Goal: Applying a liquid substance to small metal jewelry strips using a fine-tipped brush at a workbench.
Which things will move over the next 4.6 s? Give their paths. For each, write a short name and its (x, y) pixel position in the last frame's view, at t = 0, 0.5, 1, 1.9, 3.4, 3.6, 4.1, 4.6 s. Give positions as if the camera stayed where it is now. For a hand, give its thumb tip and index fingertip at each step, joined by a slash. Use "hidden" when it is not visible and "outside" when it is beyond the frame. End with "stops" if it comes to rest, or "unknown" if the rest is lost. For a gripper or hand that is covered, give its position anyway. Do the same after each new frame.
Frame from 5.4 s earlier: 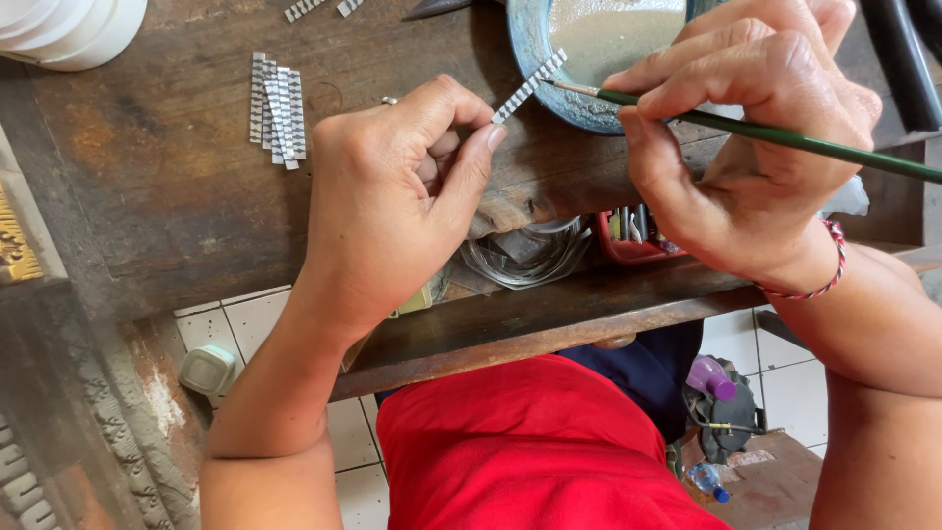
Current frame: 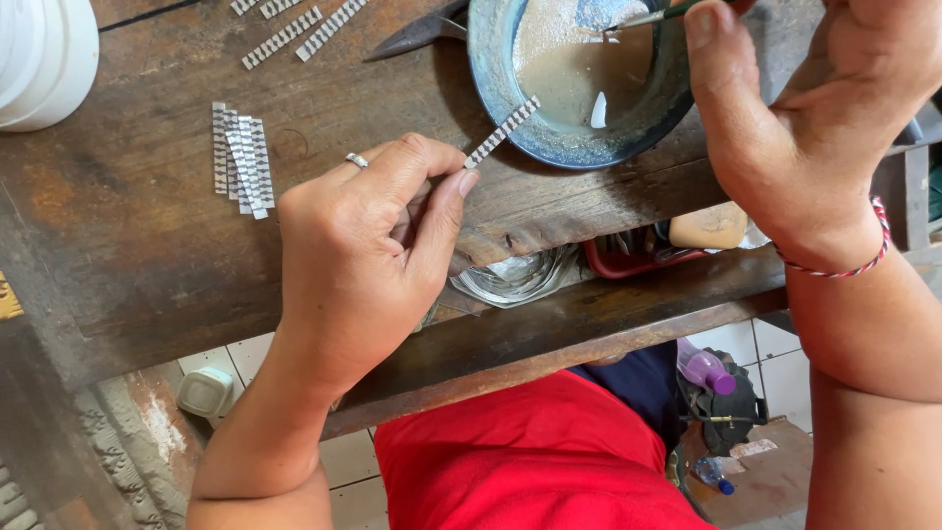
green fine-tipped brush: hidden outside outside (752, 205) (726, 204) stops
left hand: (463, 171)/(457, 180) (464, 175)/(458, 185) (463, 171)/(459, 189) (462, 174)/(452, 201) stops

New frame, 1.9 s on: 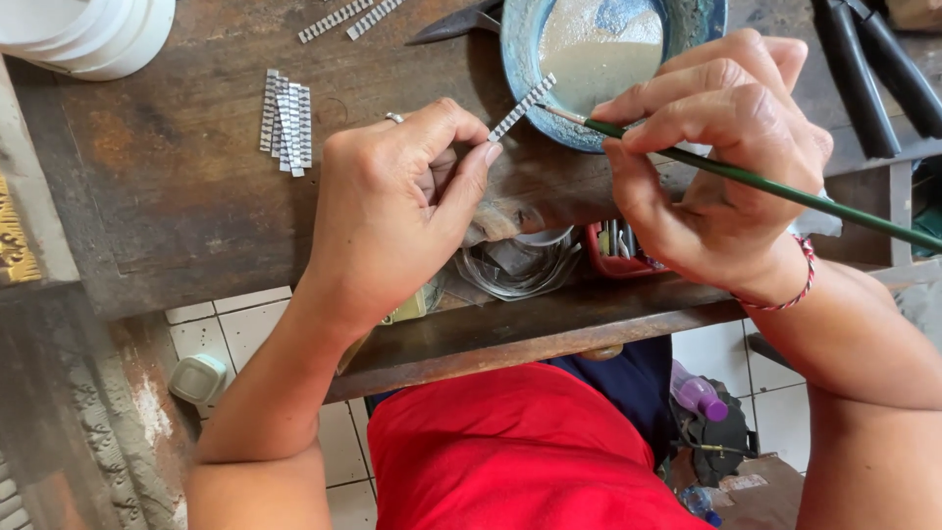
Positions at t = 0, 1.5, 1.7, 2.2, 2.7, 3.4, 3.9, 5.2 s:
green fine-tipped brush: (740, 175) (719, 174) (718, 174) (716, 173) (716, 174) (709, 369) (635, 306) (784, 39)
left hand: (486, 144)/(475, 166) (486, 146)/(476, 168) (486, 147)/(476, 168) (488, 147)/(477, 168) (486, 145)/(475, 167) (492, 145)/(486, 149) (494, 138)/(492, 145) (490, 129)/(493, 136)
right hand: (622, 124)/(642, 146) (608, 123)/(622, 142) (610, 123)/(622, 142) (611, 124)/(623, 147) (612, 124)/(625, 146) (662, 351)/(649, 360) (685, 312)/(659, 308) (809, 77)/(815, 68)

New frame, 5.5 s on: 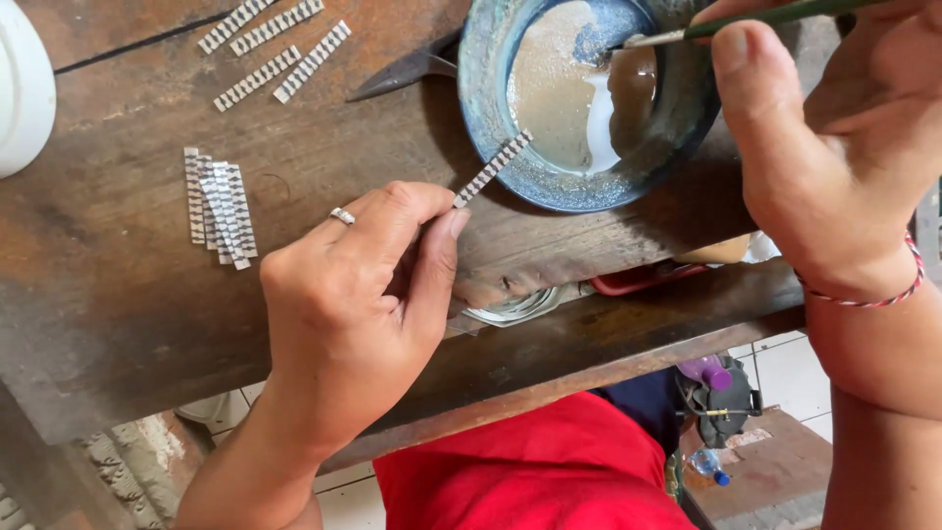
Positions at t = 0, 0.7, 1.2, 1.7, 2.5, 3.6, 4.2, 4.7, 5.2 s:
notched silver metal strip: (493, 168) (496, 164) (493, 163) (487, 159) (485, 161) (497, 180) stops
green fine-tipped brush: (787, 12) (788, 28) (784, 12) (788, 27) (790, 5) (749, 269) (748, 237) (735, 231) (725, 231)
left hand: (446, 209)/(449, 220) (449, 209)/(451, 219) (454, 210)/(449, 220) (447, 205)/(443, 220) (450, 207)/(445, 220) (455, 219)/(447, 239) stops
right hand: (739, 15)/(728, 23) (725, 32)/outside (736, 11)/(734, 22) (723, 35)/(811, 12) (754, 17)/(769, 5) (609, 210)/(647, 230) (623, 201)/(651, 214) (617, 196)/(648, 207) (606, 194)/(637, 212)

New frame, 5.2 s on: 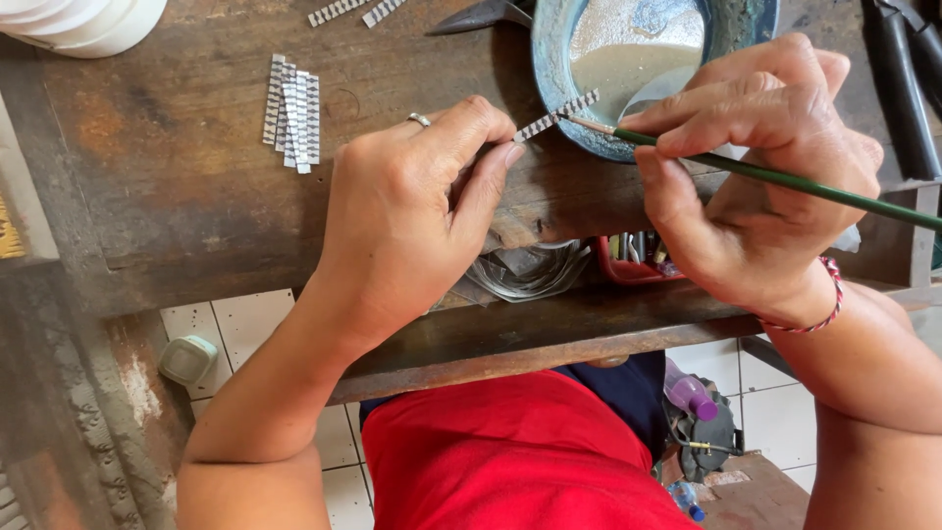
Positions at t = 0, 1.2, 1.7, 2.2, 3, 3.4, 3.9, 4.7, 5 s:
green fine-tipped brush: (755, 171) (748, 178) (750, 179) (750, 181) (746, 180) (789, 171) (842, 79) outside outside
left hand: (508, 144)/(498, 160) (511, 143)/(502, 159) (509, 143)/(501, 159) (510, 144)/(503, 157) (512, 144)/(503, 156) (518, 139)/(507, 153) (516, 134)/(512, 142) stops
right hand: (651, 134)/(677, 152) (651, 135)/(676, 153) (652, 134)/(674, 155) (648, 137)/(674, 155) (650, 133)/(678, 155) (680, 145)/(726, 132) (768, 68)/(767, 73) outside outside

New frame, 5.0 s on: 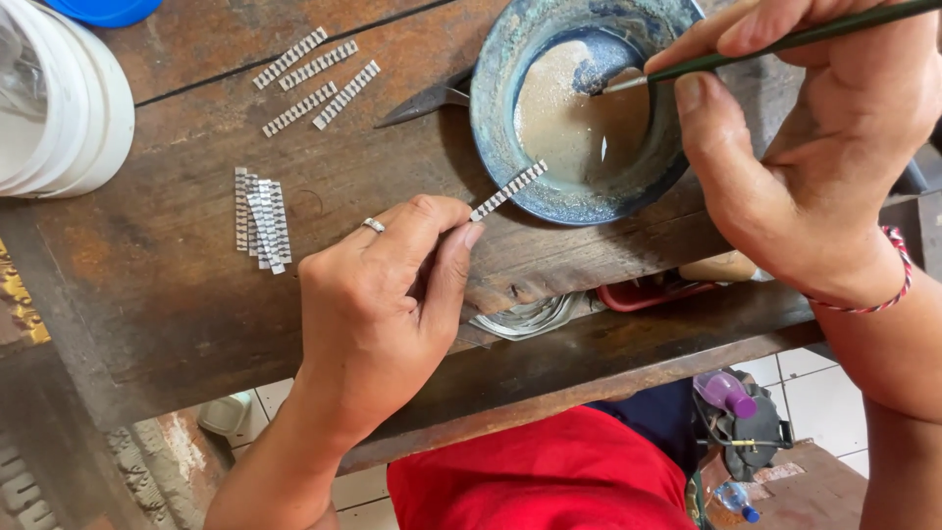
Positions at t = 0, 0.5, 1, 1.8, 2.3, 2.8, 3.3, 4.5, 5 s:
green fine-tipped brush: (780, 43) (779, 60) (797, 69) (775, 61) (762, 61) (729, 232) (718, 256) (709, 255) (710, 256)
left hand: (464, 225)/(465, 229) (462, 223)/(462, 227) (463, 228)/(461, 238) (461, 226)/(461, 234) (464, 226)/(459, 240) (461, 231)/(454, 248) stops
right hand: (693, 62)/(761, 44) (715, 81)/(781, 50) (719, 81)/(802, 52) (698, 66)/(762, 60) (715, 76)/(783, 54) (622, 211)/(657, 223) (611, 212)/(628, 238) (605, 206)/(619, 236) (602, 208)/(619, 235)

